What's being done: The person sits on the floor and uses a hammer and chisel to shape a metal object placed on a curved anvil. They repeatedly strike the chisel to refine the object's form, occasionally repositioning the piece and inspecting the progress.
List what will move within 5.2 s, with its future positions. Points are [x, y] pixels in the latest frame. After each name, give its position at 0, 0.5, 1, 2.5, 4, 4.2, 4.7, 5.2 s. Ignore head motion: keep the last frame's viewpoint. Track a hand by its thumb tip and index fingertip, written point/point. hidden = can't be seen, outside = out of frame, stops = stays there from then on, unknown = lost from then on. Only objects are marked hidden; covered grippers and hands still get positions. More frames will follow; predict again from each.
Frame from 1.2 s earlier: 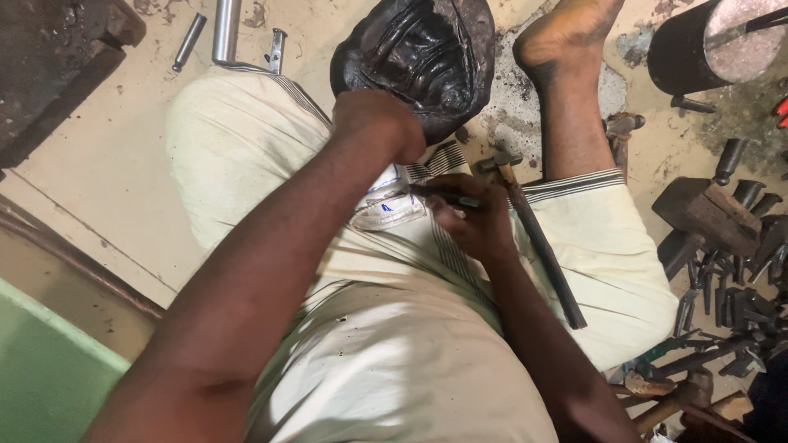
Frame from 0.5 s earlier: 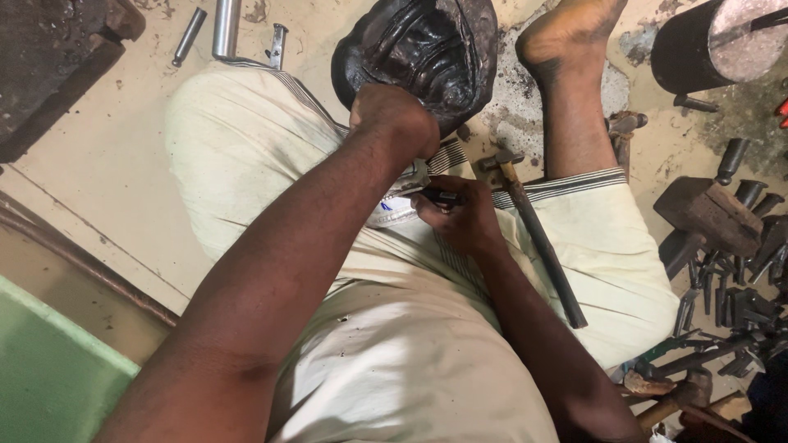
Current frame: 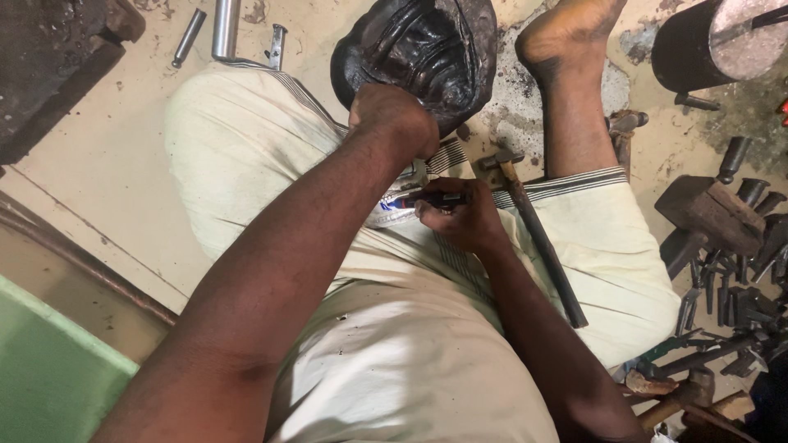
embossed silver metal piece: [394, 202] [393, 203] [393, 202] [429, 202] [596, 233] stops
black marker pen with blue tip: [428, 198] [433, 195] [427, 200] outside [676, 260] [686, 276] [647, 329] [626, 307]
blue marker cap: hidden hidden hidden hidden [622, 242] [583, 236] [585, 232] [573, 253]
left hand: [420, 146]/[395, 144] [417, 145]/[397, 142] [418, 145]/[396, 144] [380, 156]/[400, 115] [556, 171]/[562, 137] [600, 226]/[610, 207] [598, 206]/[608, 207] [586, 238]/[591, 241]
right hand: [420, 208]/[422, 193] [418, 201]/[424, 185] [417, 208]/[421, 195] outside [619, 259]/[660, 232] [641, 278]/[687, 249] [624, 325]/[666, 304] [616, 298]/[614, 266]

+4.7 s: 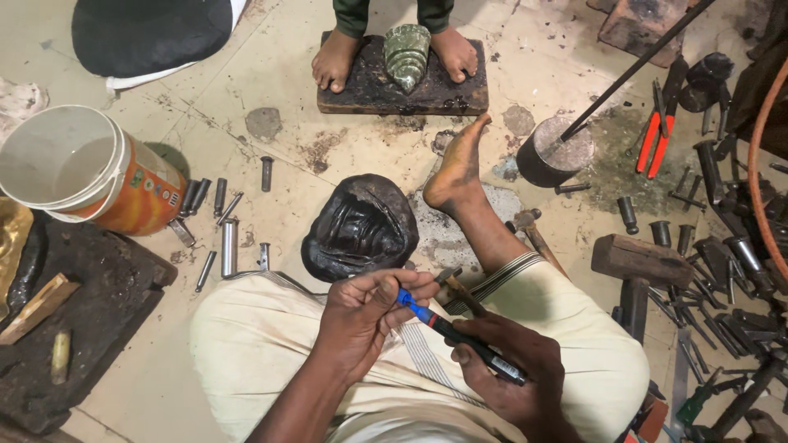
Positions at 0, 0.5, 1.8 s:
blue marker cap: [404, 297] [422, 315] hidden
left hand: [392, 279]/[418, 279] [419, 301]/[434, 304] [359, 336]/[340, 290]
right hand: [459, 347]/[464, 321] [461, 334]/[453, 313] [677, 348]/[700, 334]

